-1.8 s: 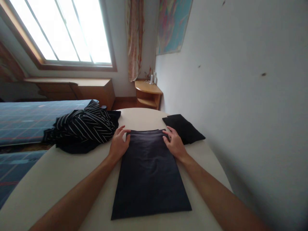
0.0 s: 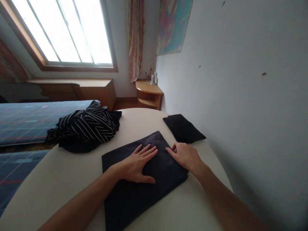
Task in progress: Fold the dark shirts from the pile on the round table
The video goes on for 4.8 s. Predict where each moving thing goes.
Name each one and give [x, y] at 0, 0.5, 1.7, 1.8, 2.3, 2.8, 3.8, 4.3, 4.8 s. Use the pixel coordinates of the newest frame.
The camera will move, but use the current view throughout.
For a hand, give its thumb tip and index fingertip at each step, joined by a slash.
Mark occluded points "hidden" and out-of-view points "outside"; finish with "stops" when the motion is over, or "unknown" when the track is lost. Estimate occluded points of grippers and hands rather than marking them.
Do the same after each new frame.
dark gray shirt with white trim: [142, 172] [144, 173] [148, 166] [149, 166] [150, 163] [151, 163] [137, 176] [135, 169] [140, 152]
left hand: [154, 184]/[160, 150] [156, 186]/[163, 156] [150, 157]/[147, 142] [151, 162]/[149, 145] [166, 199]/[174, 174] [160, 210]/[170, 183] [110, 144]/[117, 141] [118, 148]/[118, 141] [119, 149]/[120, 142]
right hand: [167, 148]/[174, 152] [165, 145]/[170, 145] [169, 143]/[172, 142] [169, 143]/[172, 142] [173, 140]/[174, 140] [172, 140]/[174, 140] [125, 145]/[129, 140] [107, 192]/[112, 172] [152, 176]/[139, 162]

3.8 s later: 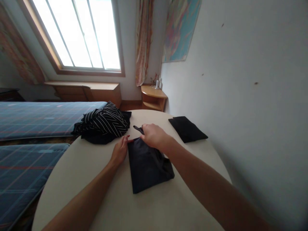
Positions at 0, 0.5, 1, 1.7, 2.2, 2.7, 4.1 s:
dark gray shirt with white trim: [149, 164] [147, 158] [151, 145] [156, 138] [158, 138] [157, 138] [162, 147]
left hand: [127, 136]/[131, 136] [132, 141]/[131, 136] [132, 142]/[133, 137] [135, 146]/[135, 141] [141, 147]/[144, 144] [140, 148]/[144, 145] [149, 145]/[149, 139]
right hand: [141, 137]/[143, 133] [129, 171]/[130, 158] [161, 165]/[151, 153] [169, 148]/[165, 142] [168, 148]/[168, 147] [172, 149]/[172, 147] [161, 159]/[156, 149]

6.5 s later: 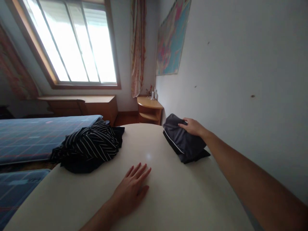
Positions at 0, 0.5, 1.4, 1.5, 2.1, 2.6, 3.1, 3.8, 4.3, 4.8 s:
dark gray shirt with white trim: [184, 138] [186, 141] [189, 146] stops
black shirt with white stripes: [90, 143] [90, 143] [90, 143] [90, 143] [93, 140] [98, 145] [126, 169] [147, 183] [155, 198] [154, 198]
right hand: [178, 125]/[179, 123] [186, 132]/[189, 130] [166, 150]/[166, 140] [159, 159]/[159, 150] [158, 167]/[157, 157] [159, 167]/[157, 158] [154, 172]/[149, 160] [158, 165]/[160, 167] [160, 168]/[158, 163] [153, 160]/[151, 160]

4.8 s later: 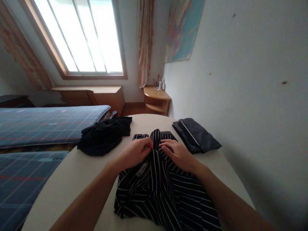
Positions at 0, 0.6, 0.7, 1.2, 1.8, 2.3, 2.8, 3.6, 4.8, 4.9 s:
black shirt with white stripes: [161, 181] [166, 163] [166, 162] [163, 163] [160, 151] [161, 151] [156, 152] [150, 139] [147, 138] [147, 139]
left hand: [148, 150]/[151, 152] [147, 146]/[146, 139] [144, 139]/[143, 137] [138, 152]/[139, 143] [130, 132]/[125, 136] [126, 138]/[125, 139] [125, 136]/[121, 126] [121, 128]/[119, 124] [124, 138]/[118, 128] [124, 140]/[119, 129]
right hand: [161, 148]/[159, 148] [175, 115]/[173, 114] [171, 120]/[170, 117] [167, 132]/[167, 132] [181, 115]/[181, 116] [188, 114]/[189, 115] [169, 136]/[170, 128] [167, 125]/[167, 119] [167, 139]/[169, 123] [168, 143]/[169, 127]

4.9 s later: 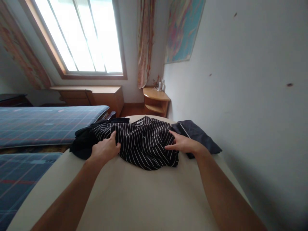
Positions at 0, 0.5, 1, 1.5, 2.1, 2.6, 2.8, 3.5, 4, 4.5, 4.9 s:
black shirt with white stripes: [143, 142] [142, 136] [141, 135] [141, 130] [145, 138] [143, 135] [146, 138] [145, 134] [147, 144] [146, 142] [149, 140]
left hand: [119, 143]/[115, 131] [116, 131]/[110, 122] [138, 147]/[138, 142] [113, 127]/[113, 126] [132, 141]/[132, 135] [126, 138]/[125, 124] [126, 141]/[128, 125] [130, 137]/[128, 123] [138, 151]/[140, 146] [136, 141]/[135, 143] [145, 151]/[146, 138]
right hand: [166, 147]/[167, 130] [172, 127]/[168, 120] [174, 148]/[162, 139] [180, 123]/[179, 121] [170, 140]/[169, 131] [185, 121]/[186, 115] [174, 127]/[175, 120] [163, 125]/[160, 126] [160, 137]/[161, 136] [156, 148]/[154, 146] [157, 130]/[156, 135]

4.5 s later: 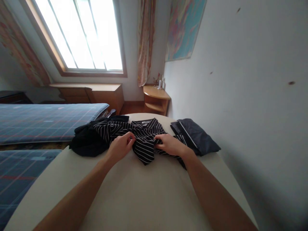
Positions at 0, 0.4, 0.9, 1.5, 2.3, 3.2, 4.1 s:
black shirt with white stripes: [145, 140] [148, 138] [149, 144] [144, 149] [145, 147] stops
left hand: [135, 139]/[134, 140] [143, 148]/[145, 135] [134, 139]/[137, 134] [121, 125]/[120, 124] [135, 143]/[136, 137] [134, 155]/[147, 145] [139, 150]/[143, 148]
right hand: [155, 146]/[153, 144] [156, 128]/[155, 133] [160, 133]/[158, 131] [152, 159]/[149, 153] [157, 164]/[155, 153] [150, 168]/[151, 155] [144, 151]/[147, 146]

